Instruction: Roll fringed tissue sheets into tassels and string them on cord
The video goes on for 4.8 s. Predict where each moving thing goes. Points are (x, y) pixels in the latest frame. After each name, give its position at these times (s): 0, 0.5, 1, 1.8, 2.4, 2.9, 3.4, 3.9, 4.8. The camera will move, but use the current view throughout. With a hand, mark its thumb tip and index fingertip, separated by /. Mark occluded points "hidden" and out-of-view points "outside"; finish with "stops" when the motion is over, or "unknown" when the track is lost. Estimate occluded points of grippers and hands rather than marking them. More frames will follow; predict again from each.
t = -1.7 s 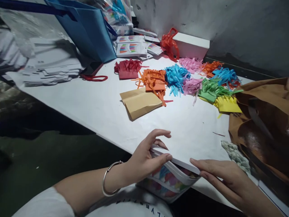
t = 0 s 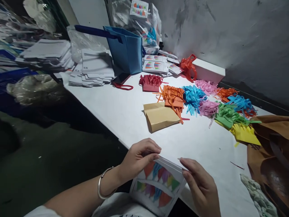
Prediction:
white packet printed with colorful tassels: (157, 184) (137, 166) (101, 160) (122, 167) (120, 169) (124, 169) (124, 169) (124, 169) (126, 167)
folded tan paper sheet: (161, 116) (161, 116) (160, 115) (169, 132) (169, 133) (173, 133) (173, 132) (173, 131) (167, 129)
left hand: (159, 155)/(161, 155) (135, 139)/(136, 140) (135, 126)/(132, 135) (154, 140)/(151, 145) (156, 135)/(150, 141) (160, 138)/(160, 141) (160, 135)/(152, 148) (160, 135)/(153, 151) (150, 123)/(151, 120)
right hand: (184, 173)/(180, 164) (183, 163)/(178, 142) (153, 128)/(149, 126) (159, 139)/(156, 132) (189, 128)/(188, 125) (164, 136)/(163, 132) (163, 137)/(160, 136) (164, 138)/(159, 138) (162, 151)/(171, 129)

